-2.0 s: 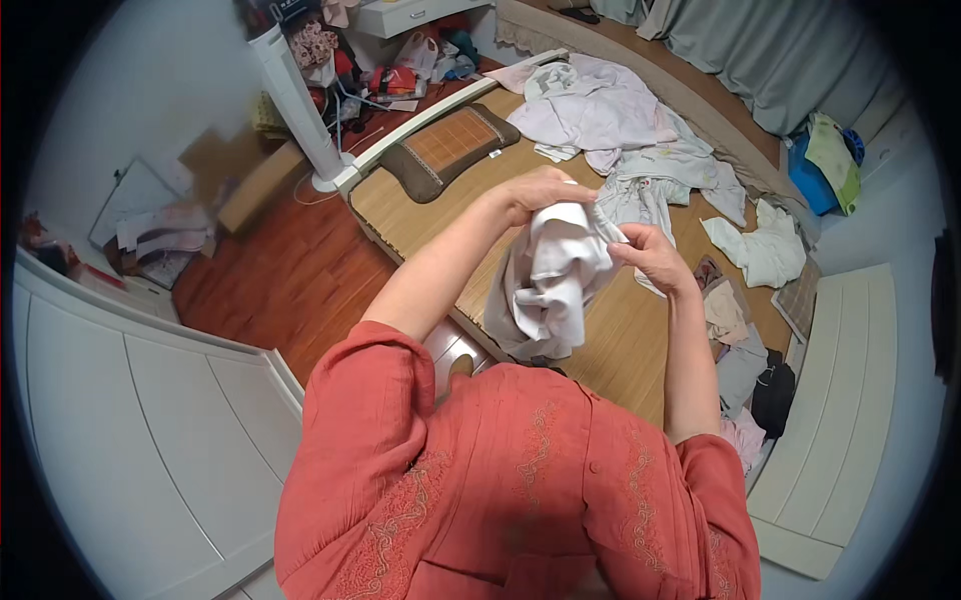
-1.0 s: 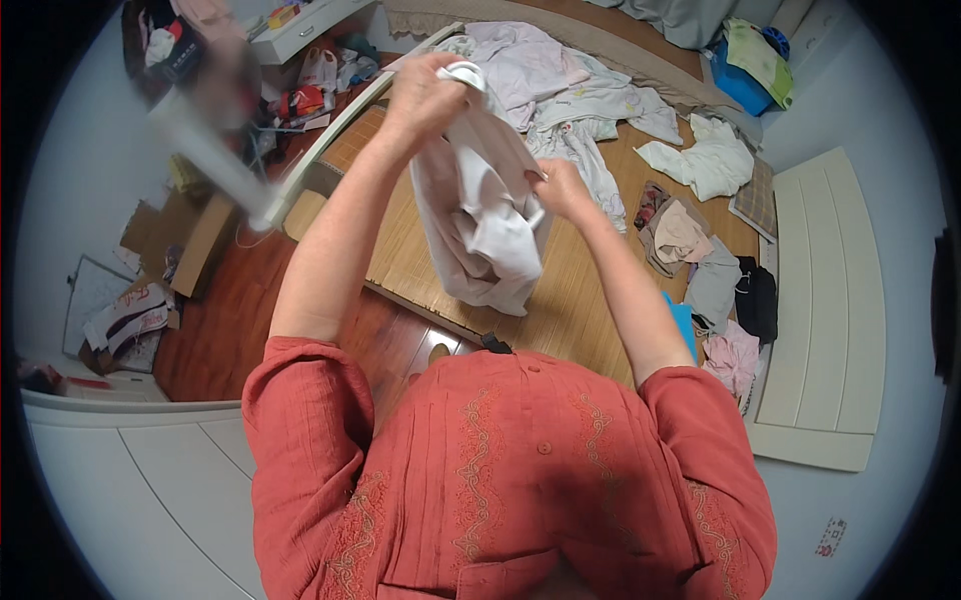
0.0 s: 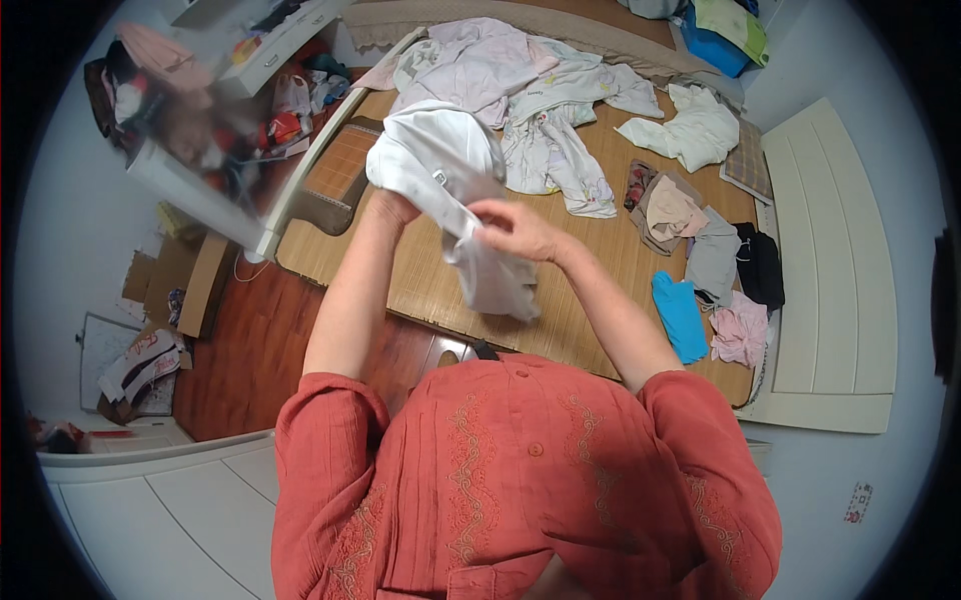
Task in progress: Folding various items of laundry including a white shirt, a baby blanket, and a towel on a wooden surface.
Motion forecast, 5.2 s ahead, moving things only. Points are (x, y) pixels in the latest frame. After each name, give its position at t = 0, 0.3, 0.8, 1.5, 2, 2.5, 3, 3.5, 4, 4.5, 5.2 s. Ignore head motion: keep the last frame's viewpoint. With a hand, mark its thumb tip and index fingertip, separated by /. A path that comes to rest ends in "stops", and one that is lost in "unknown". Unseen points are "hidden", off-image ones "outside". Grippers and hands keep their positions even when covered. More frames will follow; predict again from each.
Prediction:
white polo shirt: (451, 192) (446, 203) (474, 226) (485, 209) (470, 231) (508, 198) (523, 207) (512, 210) (470, 220) (476, 224) (495, 201)
left hand: (415, 136)/(436, 128) (440, 137)/(462, 126) (459, 209)/(454, 160) (432, 183)/(432, 148) (496, 137)/(488, 117) (473, 210)/(453, 212) (487, 213)/(463, 205) (462, 128)/(485, 128) (456, 132)/(489, 135) (457, 141)/(488, 147) (435, 154)/(438, 137)
right hand: (482, 227)/(477, 219) (488, 190)/(487, 178) (507, 149)/(506, 156) (642, 96)/(628, 105) (492, 200)/(493, 180) (573, 82)/(557, 77) (615, 85)/(601, 81) (562, 141)/(551, 148) (501, 187)/(493, 183) (484, 201)/(461, 206) (665, 111)/(662, 93)

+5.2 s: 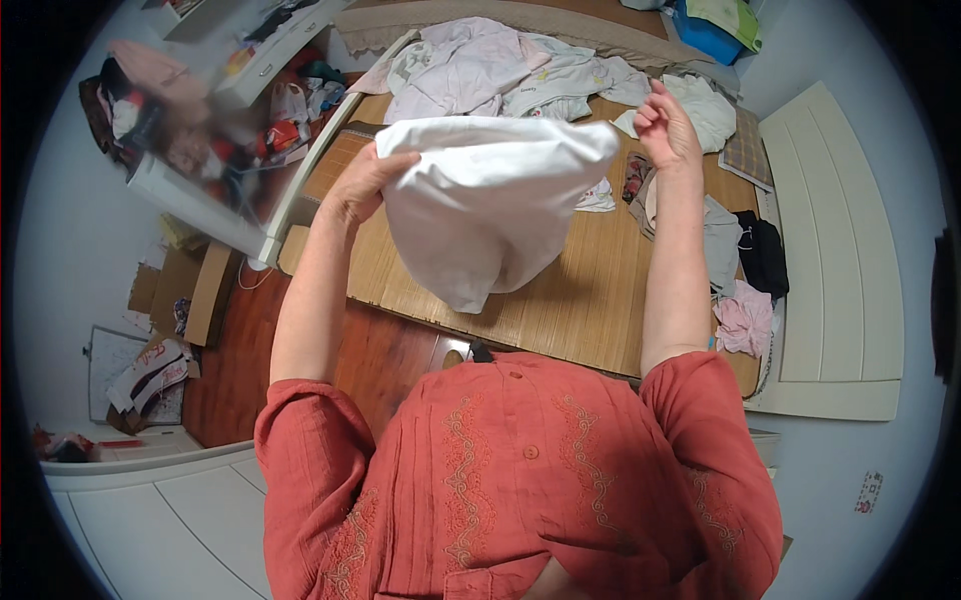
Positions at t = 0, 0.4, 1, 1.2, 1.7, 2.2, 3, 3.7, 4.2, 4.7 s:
white polo shirt: (483, 198) (458, 212) (501, 160) (525, 158) (528, 185) (552, 220) (561, 77) (459, 232) (462, 245) (477, 267)
left hand: (421, 155)/(424, 139) (472, 131)/(471, 121) (404, 62)/(412, 60) (446, 73)/(451, 68) (451, 107)/(451, 102) (507, 187)/(515, 173) (482, 13)/(485, 12) (376, 302)/(373, 272) (405, 313)/(409, 293) (424, 338)/(427, 333)
right hand: (651, 97)/(647, 80) (498, 193)/(493, 162) (574, 103)/(573, 101) (622, 84)/(620, 80) (612, 161)/(613, 156) (636, 236)/(635, 234) (681, 130)/(679, 124) (521, 313)/(526, 314) (543, 304)/(558, 308) (585, 348)/(588, 349)

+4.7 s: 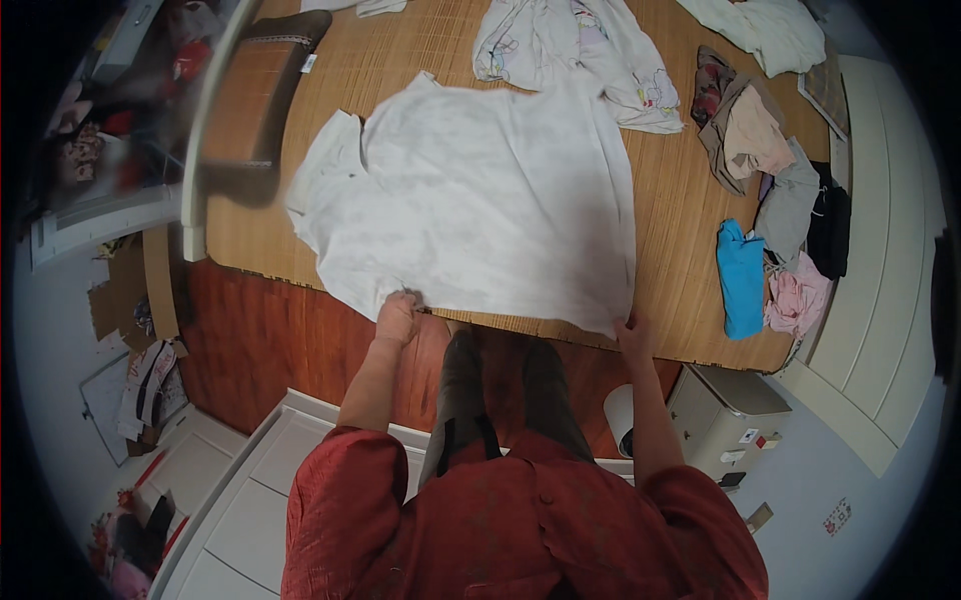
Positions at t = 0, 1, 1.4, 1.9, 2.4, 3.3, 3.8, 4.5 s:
white polo shirt: (473, 202) (507, 225) (476, 182) (463, 192) (456, 183) (461, 192) (451, 178) (468, 184)
left hand: (410, 311)/(414, 303) (464, 99)/(463, 98) (341, 22)/(333, 22) (325, 240)/(294, 237) (287, 154)/(273, 159) (374, 314)/(381, 301) (359, 130)/(357, 120) (375, 67)/(370, 56)
right hand: (619, 320)/(623, 318) (628, 181)/(639, 168) (620, 108)/(628, 104) (625, 236)/(644, 239) (640, 218)/(652, 232) (552, 287)/(548, 278) (545, 170)/(548, 154) (647, 117)/(644, 124)

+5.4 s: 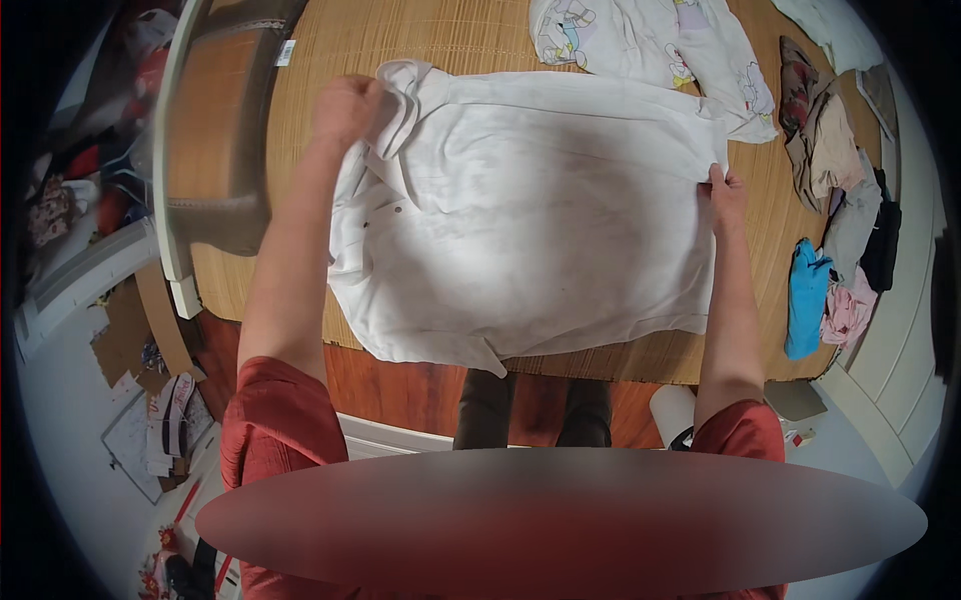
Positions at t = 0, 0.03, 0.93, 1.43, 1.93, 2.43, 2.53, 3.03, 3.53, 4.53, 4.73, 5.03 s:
white polo shirt: (518, 217) (518, 218) (512, 207) (495, 207) (471, 218) (453, 216) (453, 215) (456, 218) (483, 213) (477, 245) (474, 242) (479, 252)
left hand: (394, 88)/(377, 93) (382, 78)/(366, 83) (320, 18)/(305, 15) (349, 144)/(360, 114) (338, 206)/(335, 199) (346, 153)/(341, 119) (339, 160)/(340, 132) (333, 149)/(333, 148) (401, 87)/(381, 89) (366, 234)/(366, 220) (352, 221)/(352, 205) (347, 264)/(339, 245)
right hand: (710, 165)/(705, 173) (711, 165)/(705, 173) (715, 157)/(712, 165) (617, 142)/(615, 119) (412, 85)/(404, 71) outside/(426, 5) outside (449, 141)/(437, 145) (456, 143)/(447, 143) (464, 226)/(450, 216) (449, 197)/(423, 185) (472, 248)/(448, 232)

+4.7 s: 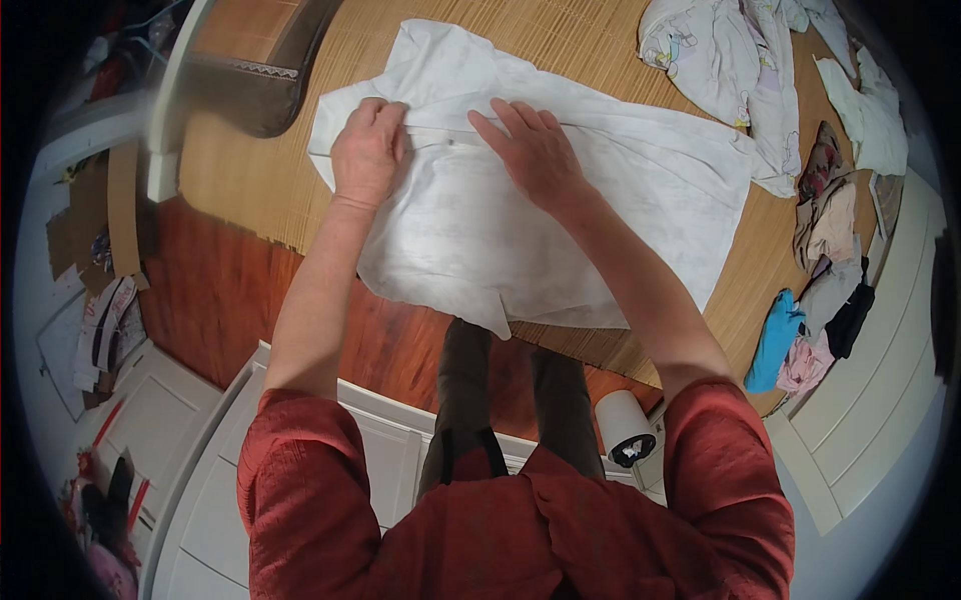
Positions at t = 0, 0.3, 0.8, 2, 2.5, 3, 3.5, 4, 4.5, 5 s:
white polo shirt: (522, 192) (524, 203) (531, 199) (553, 182) (575, 183) (580, 180) (591, 176) (598, 179) (597, 184) (593, 190)
left hand: (397, 132)/(405, 114) (375, 176)/(374, 153) (396, 270)/(352, 262) (423, 177)/(426, 162) (468, 202)/(463, 184) (547, 233)/(558, 218) (574, 184)/(564, 176) (593, 201)/(602, 172) (540, 119)/(543, 109) (537, 152)/(546, 118)
right hand: (511, 141)/(492, 120) (516, 198)/(499, 174) (501, 325)/(489, 299) (507, 241)/(504, 214) (699, 261)/(713, 268) (650, 305)/(658, 290) (705, 241)/(710, 244) (732, 167)/(741, 151) (761, 169)/(766, 159) (740, 208)/(751, 205)

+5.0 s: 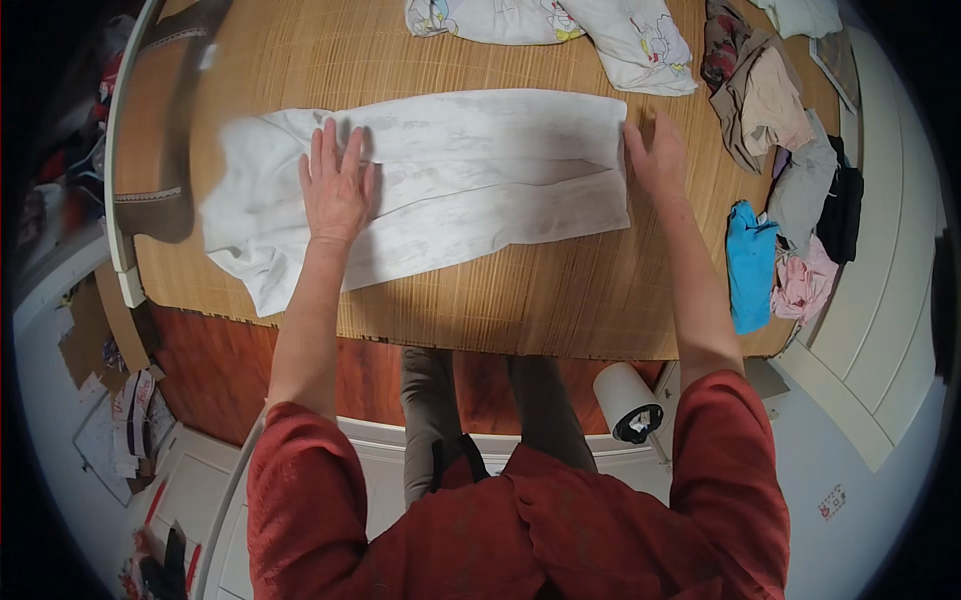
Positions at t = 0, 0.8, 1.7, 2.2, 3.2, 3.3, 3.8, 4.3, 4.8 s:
white polo shirt: (428, 183) (388, 191) (346, 195) (312, 204) (327, 197) (331, 195) (392, 223) (531, 251) (719, 247)
left hand: (366, 172)/(357, 140) (476, 168)/(458, 139) (454, 243)/(421, 200) (344, 285)/(304, 266) (272, 250)/(265, 256) (294, 253)/(284, 264) (325, 248)/(314, 234) (452, 209)/(450, 183) (716, 166)/(725, 137)
right hand: (626, 130)/(641, 121) (584, 122)/(592, 107) (467, 152)/(473, 142) (384, 180)/(417, 154) (399, 134)/(441, 94) (387, 145)/(428, 101) (455, 229)/(459, 213) (584, 298)/(580, 278) (718, 305)/(706, 285)

